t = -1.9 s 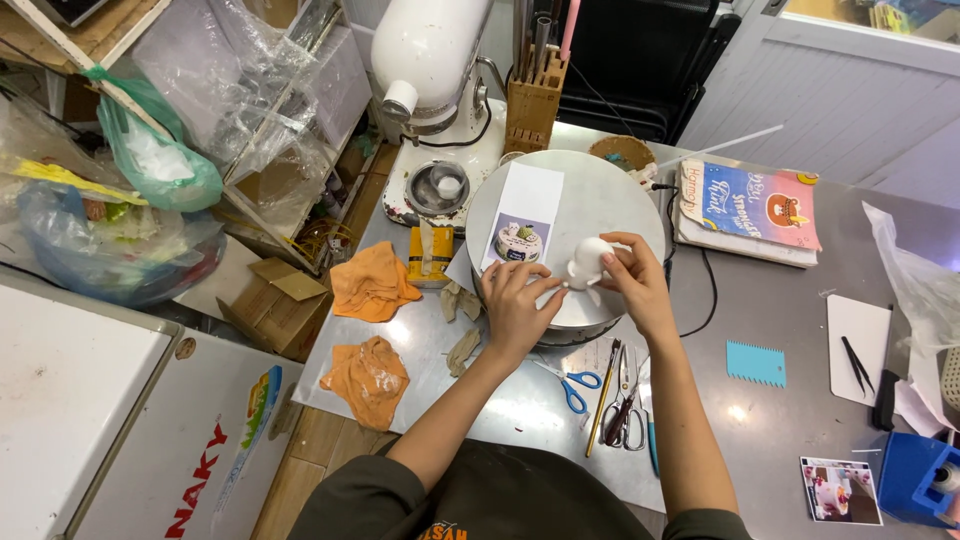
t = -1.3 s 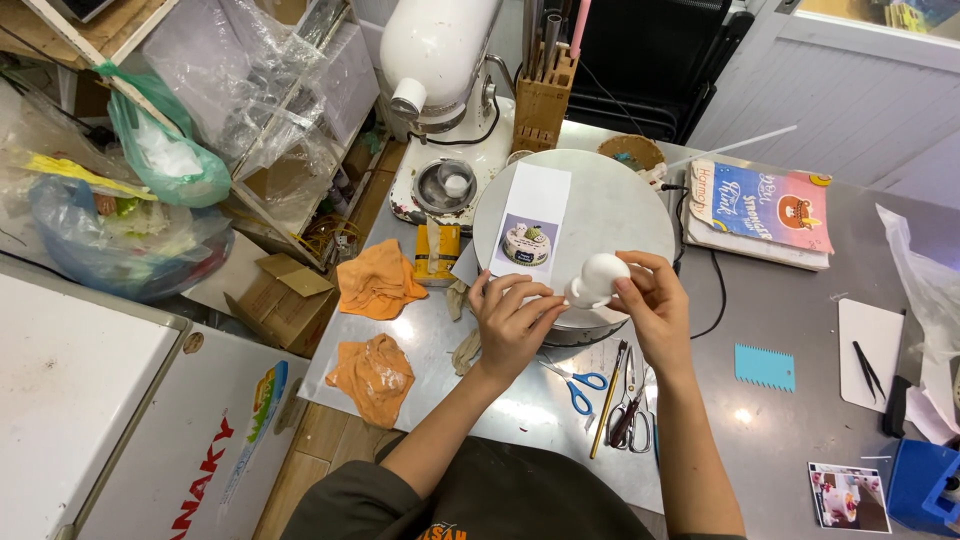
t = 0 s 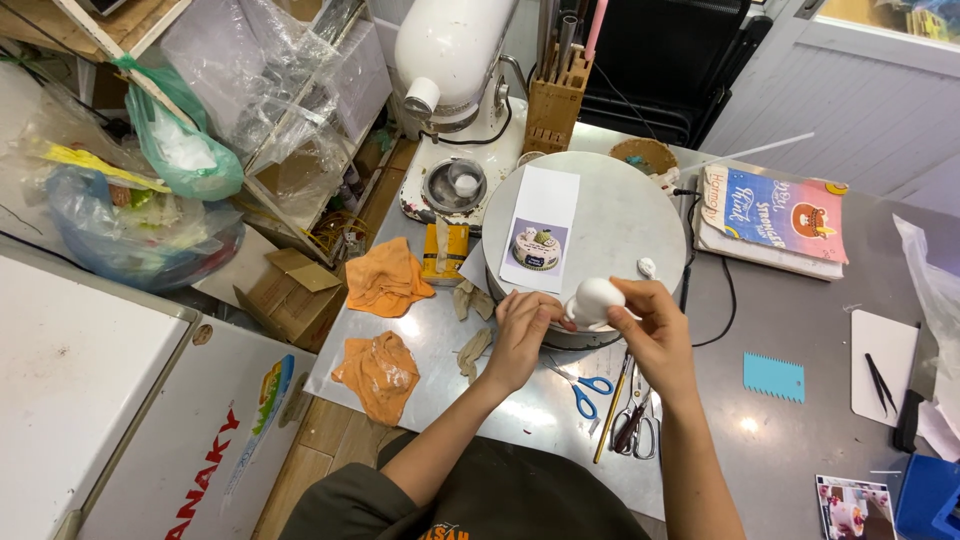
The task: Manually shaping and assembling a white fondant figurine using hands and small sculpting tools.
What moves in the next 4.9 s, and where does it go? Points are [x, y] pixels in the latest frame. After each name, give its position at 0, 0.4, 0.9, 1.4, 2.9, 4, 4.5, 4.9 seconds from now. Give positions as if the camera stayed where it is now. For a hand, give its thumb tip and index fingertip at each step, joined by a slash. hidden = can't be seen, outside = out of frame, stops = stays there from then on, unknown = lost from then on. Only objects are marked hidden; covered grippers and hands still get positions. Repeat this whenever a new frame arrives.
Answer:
white fondant figurine: [593, 303] [605, 302] [603, 311] [600, 321] [640, 277] stops
small lump of white fondant: [646, 267] [646, 267] [646, 267] [646, 267] hidden [584, 384] [573, 384] [601, 328]
left hand: [544, 306]/[566, 329] [572, 329]/[559, 318] [568, 332]/[554, 327] [566, 333]/[543, 340] [541, 323]/[533, 285] [571, 383]/[573, 378] [555, 370]/[546, 377] [519, 340]/[513, 343]
right hand: [611, 310]/[613, 286] [629, 303]/[632, 279] [624, 312]/[624, 287] [613, 320]/[611, 292] [623, 259]/[621, 249] [568, 401]/[564, 382] [563, 385]/[555, 384] [631, 267]/[640, 250]

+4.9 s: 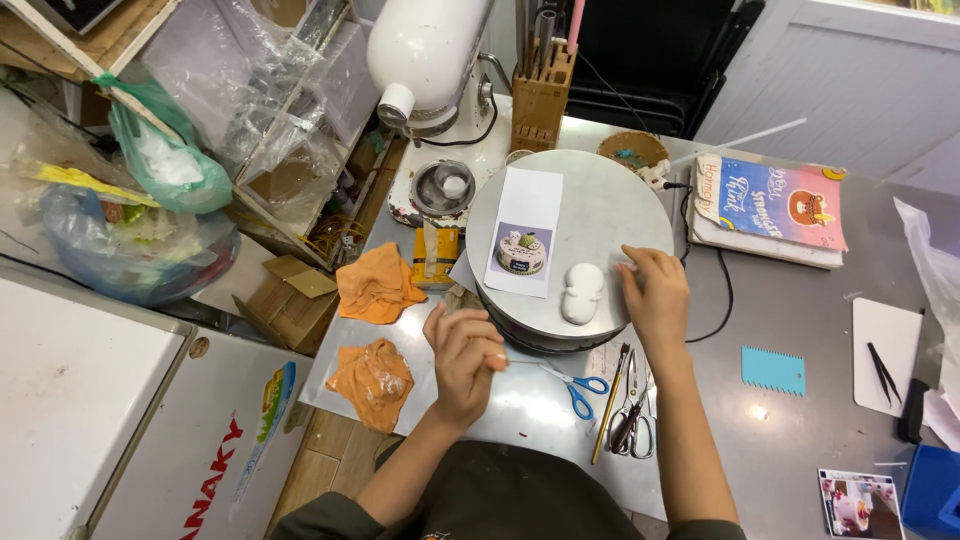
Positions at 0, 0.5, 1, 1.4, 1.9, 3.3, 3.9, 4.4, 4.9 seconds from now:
small lump of white fondant: [589, 332] [618, 263] [618, 263] [618, 263] [620, 263] [594, 222] stops
left hand: [502, 351]/[498, 353] [530, 360]/[537, 355] [548, 382]/[546, 378] [605, 278]/[605, 273] [613, 278]/[615, 256] [582, 350]/[580, 348] [589, 389]/[587, 384] [604, 405]/[602, 396] [615, 450]/[615, 408]
right hand: [617, 268]/[626, 251] [576, 344]/[571, 331] [552, 385]/[546, 385] [638, 368]/[629, 365] [672, 391]/[663, 386] [614, 362]/[596, 352] [604, 349]/[581, 345] [633, 347]/[597, 334] [703, 362]/[660, 329]

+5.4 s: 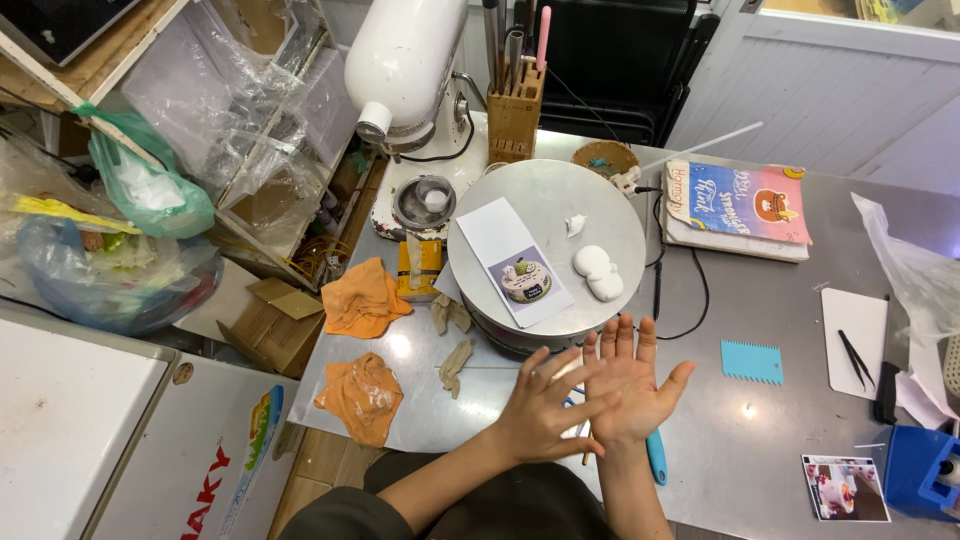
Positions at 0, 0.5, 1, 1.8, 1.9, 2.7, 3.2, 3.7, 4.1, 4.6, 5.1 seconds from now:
white fondant figurine: [597, 273] [597, 273] [597, 273] [597, 273] [597, 273] [619, 251] [576, 326] [560, 390] [552, 397] [543, 402] [545, 402]
tiny white fondant ball: hidden [616, 400] [621, 403] [599, 363] [603, 358] [634, 316] [605, 365] [609, 390] stops
left hand: [604, 457]/[610, 404] [602, 461]/[613, 402] [604, 438]/[616, 405] [592, 369]/[599, 354] [590, 356]/[599, 329] [582, 294]/[579, 229] [561, 355]/[577, 304] [566, 386]/[584, 326] [562, 392]/[578, 327] stops
right hand: [700, 365]/[650, 325] [701, 368]/[648, 325] [704, 369]/[651, 326] [606, 364]/[592, 358] [615, 354]/[604, 350] [641, 317]/[629, 315] [604, 371]/[610, 364] [601, 392]/[612, 391] stops

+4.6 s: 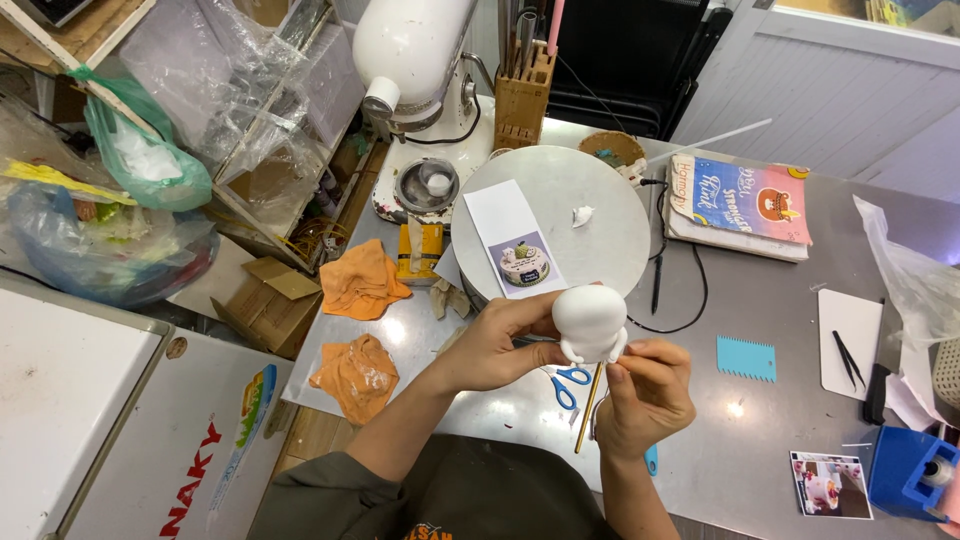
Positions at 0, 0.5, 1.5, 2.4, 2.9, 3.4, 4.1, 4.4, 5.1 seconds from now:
white fondant figurine: [591, 324] [592, 324] [596, 331] [598, 352] [612, 355] [618, 342] [619, 352] [616, 354] [616, 337]
left hand: [571, 360]/[588, 295] [571, 360]/[588, 297] [569, 366]/[589, 308] [567, 384]/[595, 330] [567, 377]/[602, 322] [572, 369]/[593, 318] [585, 397]/[583, 390] [584, 397]/[578, 391] [586, 394]/[572, 381]
right hand: [610, 362]/[618, 360] [613, 361]/[621, 360] [600, 371]/[620, 367] [596, 413]/[618, 382] [695, 373]/[635, 325] [647, 333]/[646, 315] [653, 343]/[652, 327] [651, 346]/[649, 329] [648, 325]/[647, 307]

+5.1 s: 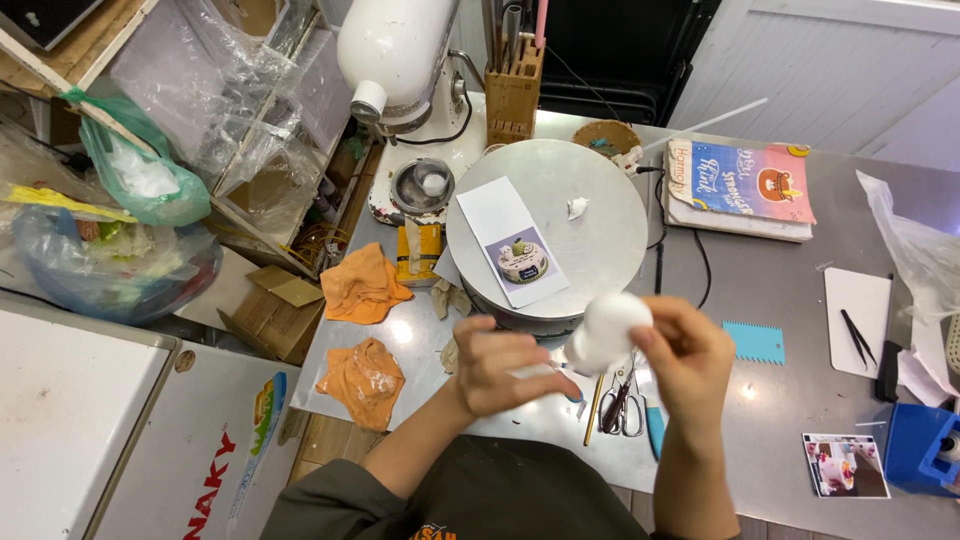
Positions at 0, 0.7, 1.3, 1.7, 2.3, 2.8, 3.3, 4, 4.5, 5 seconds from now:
white fondant figurine: [605, 333] [605, 236] [600, 242] [599, 243] [601, 242] [602, 247] [602, 249] [587, 304] stops
left hand: [577, 392]/[561, 380] [562, 263]/[562, 239] [579, 258]/[583, 236] [579, 261]/[585, 239] [602, 256]/[616, 210] [606, 259]/[609, 223] [581, 243]/[596, 214] [559, 303]/[610, 259] [566, 302]/[605, 261] [573, 308]/[605, 258]
right hand: [636, 320]/[635, 301] [619, 234]/[616, 221] [608, 270]/[614, 248] [603, 268]/[612, 251] [602, 268]/[610, 249] [598, 266]/[610, 253] [597, 274]/[601, 250] [578, 328]/[573, 310] [578, 337]/[567, 314] [573, 336]/[569, 313]

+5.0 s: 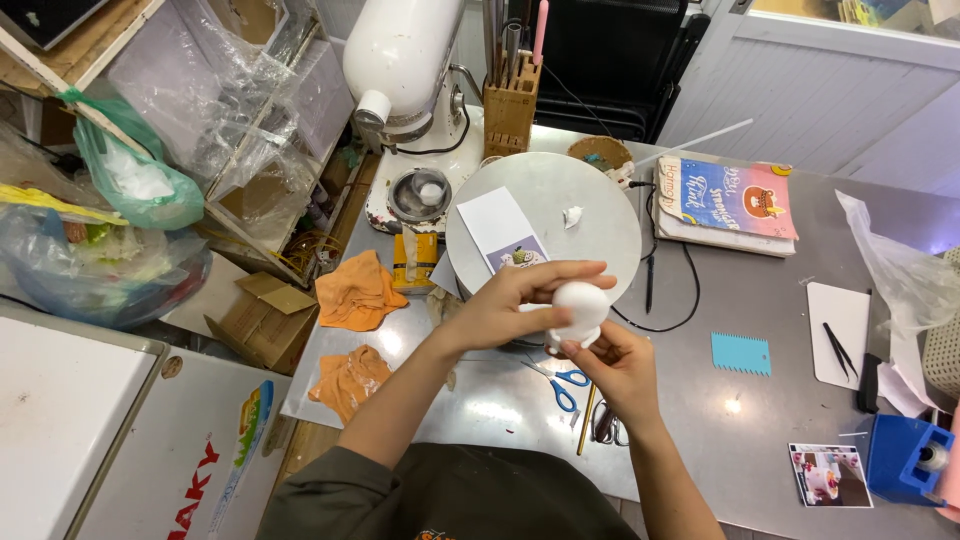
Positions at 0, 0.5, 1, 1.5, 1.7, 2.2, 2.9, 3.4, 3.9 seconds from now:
left hand: [572, 317]/[604, 269] [572, 310]/[587, 267] [582, 325]/[592, 281] [575, 326]/[586, 280] [572, 324]/[584, 277] [573, 307]/[582, 269] [566, 317]/[572, 267] [556, 296]/[580, 258] [552, 289]/[572, 254]
right hand: [569, 345]/[565, 323] [566, 350]/[595, 311] [581, 343]/[597, 317] [585, 367]/[595, 316] [582, 373]/[591, 318] [576, 349]/[573, 312] [568, 338]/[565, 313] stops

